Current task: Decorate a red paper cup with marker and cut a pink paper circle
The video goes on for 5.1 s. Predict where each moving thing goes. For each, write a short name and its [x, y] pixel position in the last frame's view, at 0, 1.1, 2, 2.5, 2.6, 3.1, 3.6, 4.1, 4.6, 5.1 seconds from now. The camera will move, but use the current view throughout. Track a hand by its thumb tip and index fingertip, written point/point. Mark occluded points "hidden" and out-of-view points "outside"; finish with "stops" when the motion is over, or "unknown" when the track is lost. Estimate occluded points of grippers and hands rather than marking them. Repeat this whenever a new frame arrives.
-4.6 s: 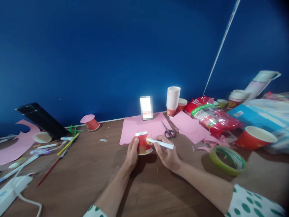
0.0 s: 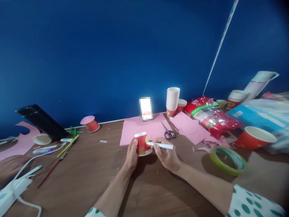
right hand: [155, 144]/[153, 146] [154, 145]/[149, 139] [159, 139]/[156, 132] [157, 142]/[152, 139] [156, 142]/[152, 138] [155, 142]/[151, 138] [155, 143]/[150, 138] [154, 143]/[149, 138] [154, 143]/[149, 139] [153, 142]/[149, 141]

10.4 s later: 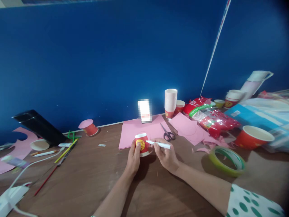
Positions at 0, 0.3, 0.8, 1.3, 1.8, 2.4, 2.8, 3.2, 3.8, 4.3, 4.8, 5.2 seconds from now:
red paper cup with yellow emblem: [143, 145] [143, 145] [143, 145] [143, 145] [143, 145] [143, 145] [142, 145] [136, 142] [137, 140] stops
white marker pen: [159, 144] [160, 144] [159, 145] [159, 145] [157, 147] [159, 145] [162, 143] [155, 151] [155, 149] [156, 148] stops
left hand: [139, 142]/[139, 138] [139, 142]/[140, 138] [140, 142]/[140, 138] [139, 142]/[139, 138] [140, 143]/[140, 138] [139, 142]/[139, 138] [136, 142]/[138, 138] [130, 140]/[136, 138] [129, 140]/[135, 137] [132, 141]/[136, 137] [149, 150]/[140, 137] [145, 148]/[137, 137]
right hand: [155, 143]/[151, 142] [155, 144]/[151, 141] [155, 144]/[150, 141] [154, 144]/[150, 143] [153, 146]/[149, 145] [155, 144]/[150, 143] [158, 142]/[154, 141] [151, 150]/[146, 144] [151, 149]/[147, 142] [152, 147]/[148, 141] stops

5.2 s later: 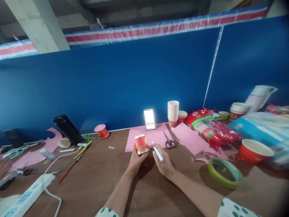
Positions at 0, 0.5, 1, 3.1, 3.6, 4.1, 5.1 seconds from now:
right hand: [155, 151]/[151, 146] [155, 151]/[151, 146] [154, 151]/[152, 145] [154, 153]/[150, 147] [154, 153]/[150, 147] [157, 149]/[153, 145] [155, 152]/[153, 154]

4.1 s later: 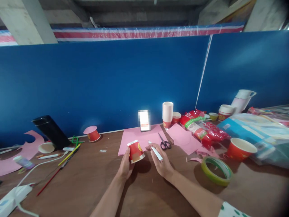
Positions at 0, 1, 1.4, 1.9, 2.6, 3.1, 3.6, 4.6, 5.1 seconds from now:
white marker pen: [156, 153] [153, 155] stops
right hand: [152, 151]/[148, 146] [150, 154]/[148, 156] [151, 154]/[148, 156] [150, 154]/[148, 156] [148, 156]/[146, 158] stops

